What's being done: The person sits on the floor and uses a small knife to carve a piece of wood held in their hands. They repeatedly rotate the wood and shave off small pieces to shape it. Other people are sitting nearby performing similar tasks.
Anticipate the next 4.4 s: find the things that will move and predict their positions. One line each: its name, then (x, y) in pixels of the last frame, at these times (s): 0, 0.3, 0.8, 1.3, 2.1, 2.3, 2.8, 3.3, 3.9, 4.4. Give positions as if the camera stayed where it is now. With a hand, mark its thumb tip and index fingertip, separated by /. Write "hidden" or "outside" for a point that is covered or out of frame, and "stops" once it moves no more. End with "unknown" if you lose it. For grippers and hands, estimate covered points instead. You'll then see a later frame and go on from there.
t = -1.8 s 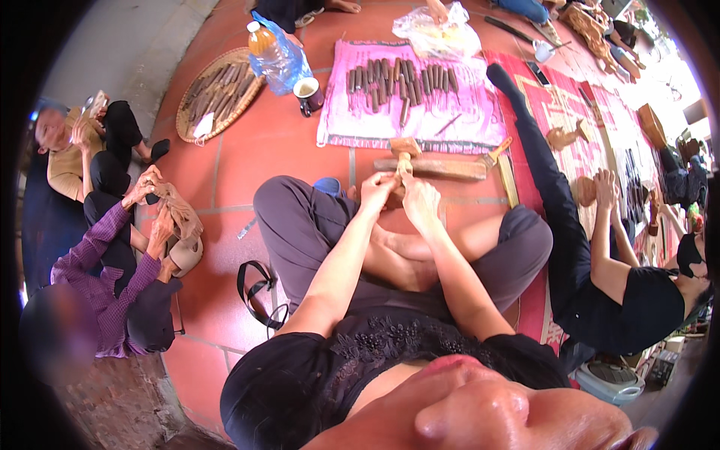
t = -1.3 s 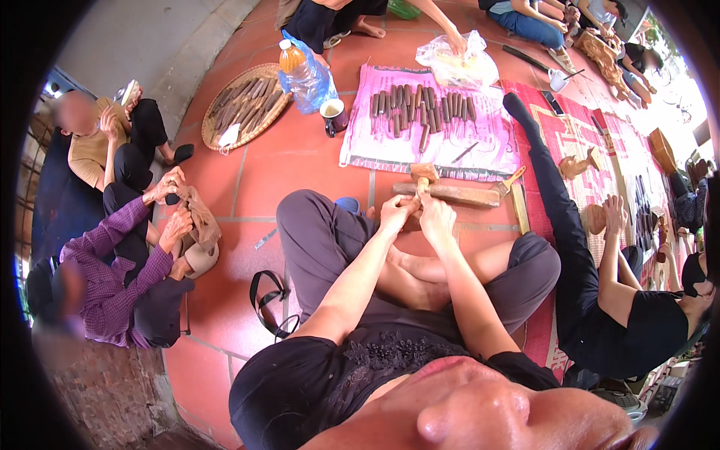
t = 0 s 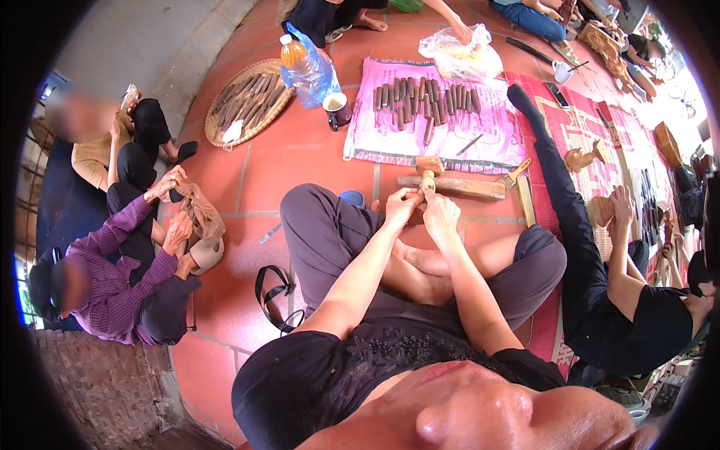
left hand: (421, 193)/(418, 191) (420, 192)/(418, 190) (416, 192)/(414, 190) (419, 192)/(418, 196) (422, 189)/(420, 194) (419, 191)/(418, 197) (419, 191)/(418, 194) (416, 191)/(418, 194) (412, 187)/(413, 190) (405, 188)/(406, 189)
right hand: (431, 198)/(425, 188) (435, 190)/(429, 178) (432, 191)/(426, 180) (435, 199)/(429, 185) (436, 181)/(433, 171) (433, 205)/(427, 187) (433, 195)/(428, 186) (429, 182)/(427, 180) (423, 182)/(425, 182) (424, 204)/(421, 192)

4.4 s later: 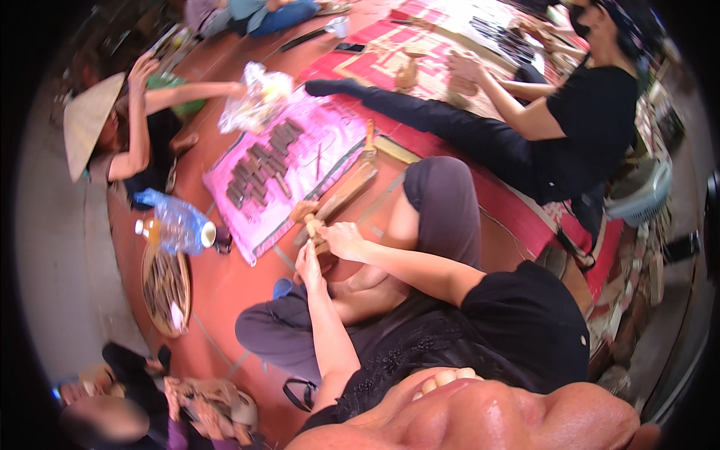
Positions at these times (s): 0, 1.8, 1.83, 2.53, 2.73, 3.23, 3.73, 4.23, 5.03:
small piece of brown sandpaper: hidden hidden hidden hidden hidden (319, 211) (330, 219) stops
right hand: (330, 238)/(321, 232) (334, 234)/(328, 231) (333, 232)/(326, 229) (331, 234)/(319, 232) (327, 229)/(315, 225) (324, 210)/(317, 205) (334, 215)/(328, 218) (332, 213)/(326, 221) (332, 217)/(332, 216)

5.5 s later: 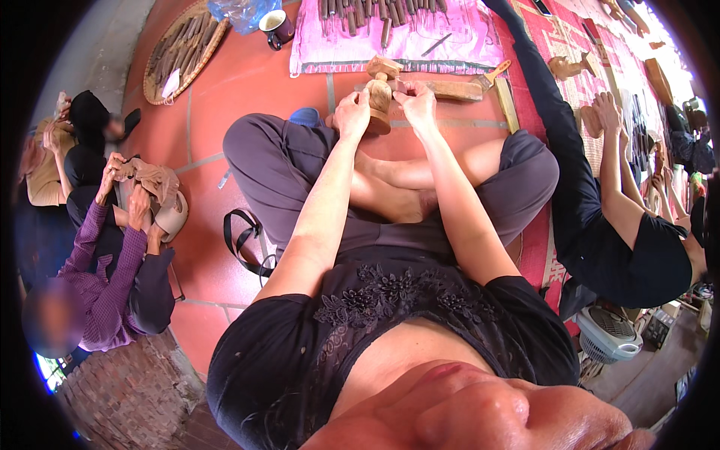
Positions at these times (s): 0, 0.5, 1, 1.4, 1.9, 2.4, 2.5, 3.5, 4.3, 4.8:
left hand: (366, 90)/(362, 96) (369, 91)/(360, 96) (366, 92)/(358, 93) (356, 95)/(353, 96) (361, 98)/(359, 95) (363, 101)/(361, 96) (364, 101)/(363, 96) (384, 119)/(372, 94) (390, 129)/(373, 94) (386, 128)/(374, 96)
right hand: (395, 93)/(401, 91) (404, 91)/(403, 84) (383, 97)/(379, 87) (376, 112)/(376, 102) (377, 107)/(379, 97) (376, 110)/(378, 95) (379, 103)/(380, 89) (393, 103)/(387, 87) stops

